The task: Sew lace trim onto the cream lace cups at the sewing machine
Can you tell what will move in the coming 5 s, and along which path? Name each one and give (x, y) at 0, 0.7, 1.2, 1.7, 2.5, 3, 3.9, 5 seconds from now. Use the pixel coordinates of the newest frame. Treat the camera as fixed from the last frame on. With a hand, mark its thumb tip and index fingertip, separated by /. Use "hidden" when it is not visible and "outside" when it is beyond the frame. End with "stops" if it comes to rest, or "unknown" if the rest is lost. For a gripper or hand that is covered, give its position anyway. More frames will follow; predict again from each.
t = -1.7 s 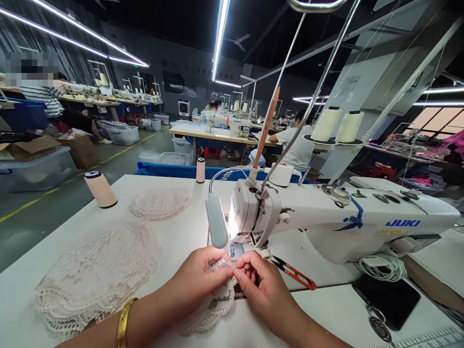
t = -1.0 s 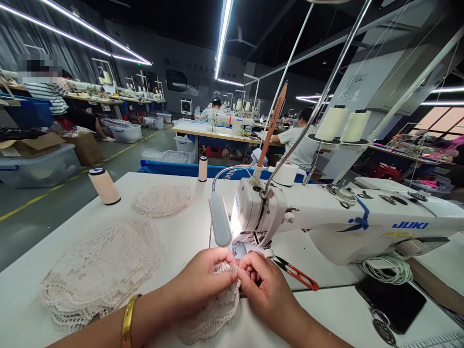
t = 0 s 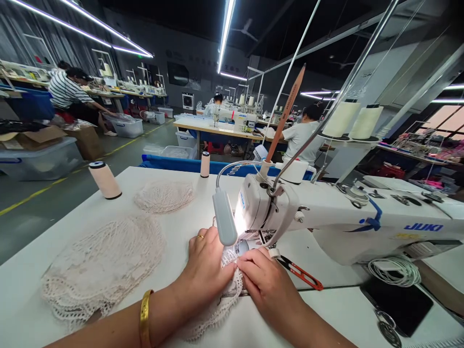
cream lace cup: (221, 292) (227, 283) (230, 274) (231, 268) (231, 256) (229, 255) (232, 252) (226, 256)
left hand: (227, 259)/(230, 248) (229, 265)/(229, 280) (231, 258)/(233, 273) (231, 259)/(231, 272) (228, 258)/(233, 263) (225, 258)/(231, 269) (231, 250)/(231, 262) (228, 274)/(227, 294)
right hand: (250, 266)/(237, 274) (252, 267)/(237, 268) (252, 262)/(237, 261) (253, 261)/(240, 259) (246, 254)/(243, 265) (246, 259)/(246, 270) (244, 257)/(242, 264) (253, 274)/(246, 286)

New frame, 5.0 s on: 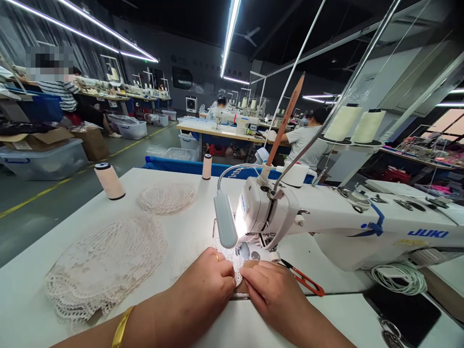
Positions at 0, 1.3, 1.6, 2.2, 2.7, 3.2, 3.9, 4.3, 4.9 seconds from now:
cream lace cup: (226, 259) (230, 259) (232, 254) (227, 256) (214, 290) (217, 293) (249, 272) (246, 263) (246, 261)
left hand: (228, 277)/(226, 297) (225, 276)/(232, 281) (222, 274)/(229, 275) (224, 245)/(226, 254) (227, 246)/(224, 250) (231, 257)/(226, 264) (227, 270)/(228, 276) (231, 278)/(239, 283) (230, 275)/(235, 283)
right hand: (253, 277)/(246, 290) (255, 269)/(242, 273) (252, 264)/(241, 267) (249, 266)/(239, 270) (245, 273)/(233, 275) (248, 273)/(238, 280) (268, 262)/(255, 262) (260, 276)/(242, 277) (259, 278)/(242, 280)

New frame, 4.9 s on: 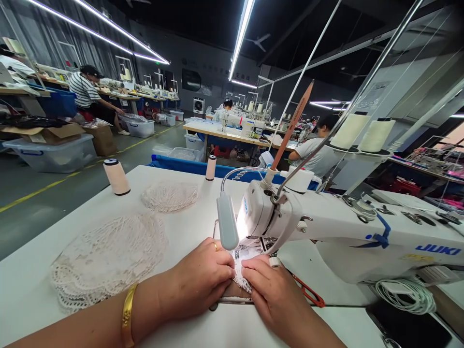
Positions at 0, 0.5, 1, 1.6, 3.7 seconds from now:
left hand: (229, 277)/(234, 286) (228, 279)/(230, 288) (228, 270)/(230, 281) (227, 264)/(229, 275) unknown
right hand: (258, 283)/(241, 283) (258, 280)/(240, 279) (259, 275)/(241, 271) (257, 277)/(237, 276) (250, 273)/(237, 268)

